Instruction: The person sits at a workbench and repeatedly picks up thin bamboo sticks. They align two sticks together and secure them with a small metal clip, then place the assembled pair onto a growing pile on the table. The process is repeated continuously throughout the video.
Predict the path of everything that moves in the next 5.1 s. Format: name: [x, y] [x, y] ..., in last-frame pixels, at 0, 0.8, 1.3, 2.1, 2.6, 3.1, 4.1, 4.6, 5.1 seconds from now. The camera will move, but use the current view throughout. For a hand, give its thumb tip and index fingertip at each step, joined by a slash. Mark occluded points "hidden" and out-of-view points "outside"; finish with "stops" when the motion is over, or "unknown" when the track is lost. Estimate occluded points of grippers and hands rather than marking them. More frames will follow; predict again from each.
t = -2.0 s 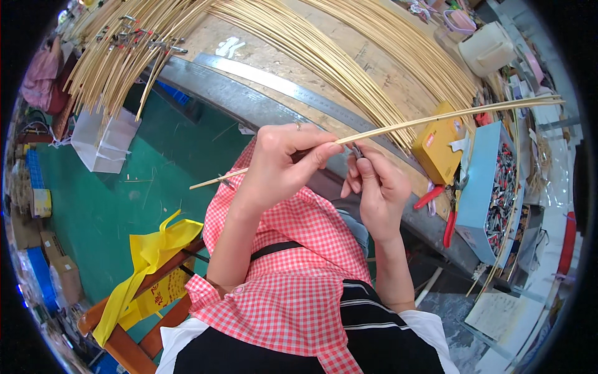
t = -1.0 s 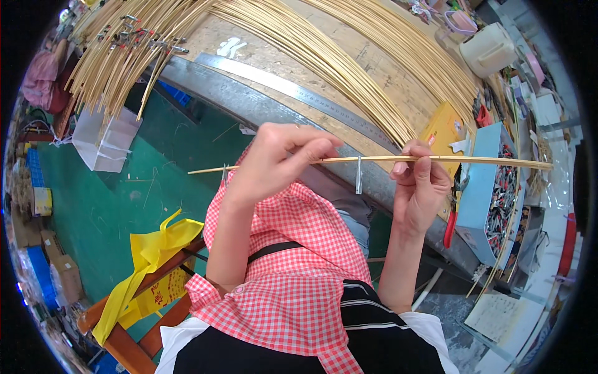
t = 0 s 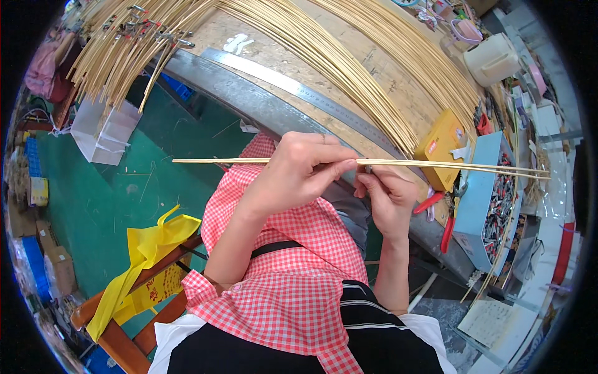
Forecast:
pair of thin bamboo sticks: [360, 162] [356, 160] [376, 178] [373, 188] [337, 140] [331, 137] [329, 136] [323, 132] [318, 130]
small silver metal clip: [368, 169] [349, 175] hidden hidden hidden hidden hidden hidden hidden
left hand: [349, 164]/[353, 158] [331, 164]/[334, 160] [356, 177]/[370, 163] [346, 183]/[351, 185] [321, 142]/[320, 154] [313, 138]/[314, 148] [316, 138]/[315, 149] [311, 131]/[312, 146] [308, 128]/[309, 141]
right hand: [361, 177]/[357, 167] [404, 169]/[405, 151] [334, 178]/[336, 165] [387, 194]/[386, 185] [501, 180]/[511, 172] [497, 156]/[502, 155] [484, 178]/[499, 157] stops

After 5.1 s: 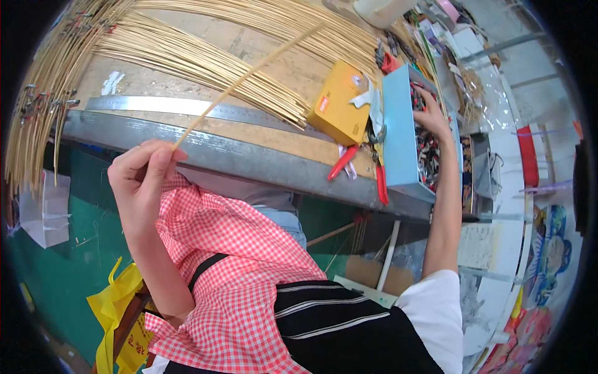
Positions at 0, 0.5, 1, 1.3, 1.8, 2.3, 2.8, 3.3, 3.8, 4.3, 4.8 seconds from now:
pair of thin bamboo sticks: [179, 142] [163, 140] [154, 138] [151, 136] [138, 135] [125, 142] [141, 136] [184, 115] [188, 137] [173, 155] [188, 167]
small silver metal clip: hidden hidden hidden hidden hidden hidden hidden [111, 192] [110, 199] [118, 210] [126, 221]
handful of small metal clips: [419, 99] [420, 99] [443, 101] [456, 106] [406, 37] [260, 42] [250, 50] stops
left hand: [167, 145]/[177, 156] [153, 148]/[162, 156] [143, 148]/[153, 154] [141, 146]/[151, 150] [129, 147]/[139, 151] [117, 151]/[129, 155] [132, 145]/[141, 148] [170, 120]/[177, 121] [180, 140]/[183, 140] [168, 160]/[170, 159] [183, 172]/[181, 167]
right hand: [407, 111]/[415, 87] [410, 108]/[423, 90] [437, 98]/[441, 94] [452, 94]/[457, 93] [408, 22]/[407, 20] [257, 38]/[266, 28] [277, 57]/[277, 51] [261, 58]/[266, 52] [291, 57]/[291, 58] [229, 164]/[213, 159] [220, 178]/[210, 163]

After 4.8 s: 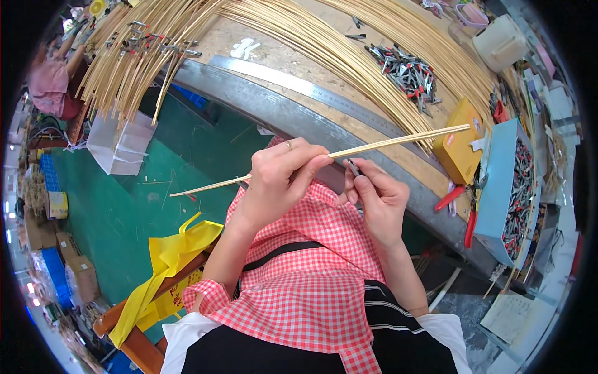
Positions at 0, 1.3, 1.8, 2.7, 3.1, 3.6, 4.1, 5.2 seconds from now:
pair of thin bamboo sticks: [327, 156] [350, 172] [291, 89] [177, 29] stops
small silver metal clip: [243, 184] [404, 197] hidden hidden hidden hidden hidden hidden
small dark metal clip: [353, 168] [510, 210] hidden hidden hidden hidden hidden hidden
left hand: [323, 159]/[323, 154] [183, 117]/[192, 106] [184, 116]/[183, 112] [154, 89]/[157, 74] [246, 129]/[256, 115] [261, 133]/[273, 121] [268, 129]/[276, 109] [223, 122]/[232, 111]
right hand: [354, 177]/[348, 160] [528, 198]/[521, 192] [524, 191]/[522, 173] [467, 110]/[466, 105] [446, 90]/[450, 89] [468, 66]/[471, 65] [479, 160]/[476, 163] [353, 198]/[341, 174]

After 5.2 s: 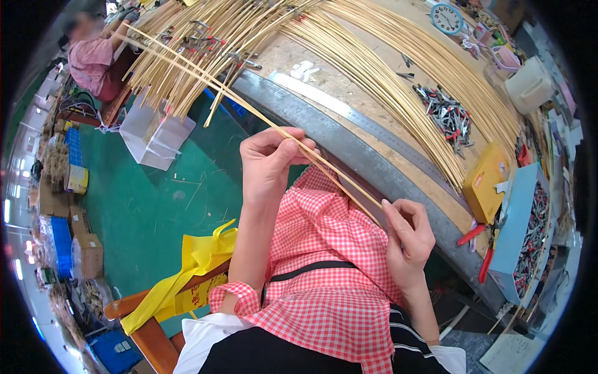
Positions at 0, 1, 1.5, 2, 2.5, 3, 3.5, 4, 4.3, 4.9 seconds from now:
pair of thin bamboo sticks: [266, 120] [180, 141] [176, 137] [174, 138] [143, 172] [149, 168] [190, 146] [166, 157] [174, 153] [176, 149]
left hand: [291, 139]/[298, 130] [171, 139]/[181, 127] [175, 136]/[182, 125] [175, 138]/[182, 127] [128, 176]/[133, 161] [130, 176]/[134, 159] [177, 145]/[185, 133] [153, 156]/[158, 145] [163, 148]/[167, 142] [165, 145]/[168, 137]
right hand: [391, 225]/[386, 203] [371, 218]/[379, 225] [371, 203]/[365, 207] [334, 207]/[329, 210] [269, 283]/[287, 269] [385, 173]/[394, 168] [454, 234]/[461, 230] [432, 215]/[440, 209] [417, 218]/[425, 210] [406, 244]/[409, 242]

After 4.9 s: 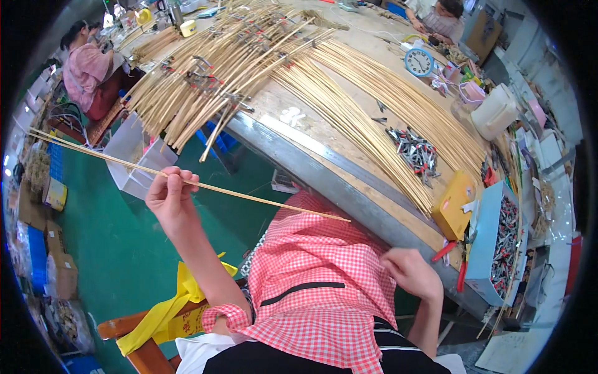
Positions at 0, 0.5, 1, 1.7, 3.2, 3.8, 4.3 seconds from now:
pair of thin bamboo sticks: [182, 180] [202, 182] [215, 164] [259, 168] [261, 161] [394, 162] [431, 169]
left hand: [172, 175]/[175, 168] [194, 176]/[198, 170] [224, 167]/[230, 163] [276, 180]/[281, 179] [288, 184]/[291, 180] [363, 215]/[369, 197] [381, 197]/[389, 188]
right hand: [384, 264]/[386, 263] [402, 176]/[402, 176] [420, 196]/[423, 198] [448, 229]/[449, 234] [346, 250]/[348, 245] [379, 196]/[379, 191] [397, 189]/[398, 183]

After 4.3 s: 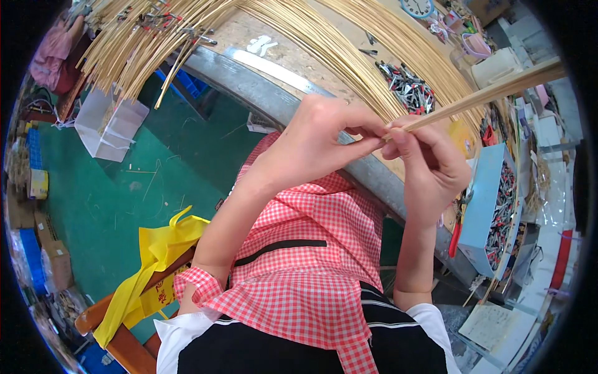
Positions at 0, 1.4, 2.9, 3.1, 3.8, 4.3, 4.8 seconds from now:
pair of thin bamboo sticks: [444, 113] [424, 106] [389, 74] [390, 78] [410, 95] [409, 95] [421, 126]
small silver metal clip: hidden hidden [388, 145] [364, 147] [388, 121] [376, 124] [366, 155]
left hand: [375, 141]/[387, 129] [336, 141]/[344, 125] [317, 131]/[323, 135] [319, 132]/[326, 136] [329, 142]/[334, 142] [328, 142]/[332, 142] [315, 151]/[320, 156]
right hand: [398, 131]/[400, 124] [401, 108]/[396, 121] [399, 140]/[388, 138] [379, 152]/[369, 141] [396, 130]/[392, 120] [384, 133]/[380, 123] [438, 123]/[431, 108]

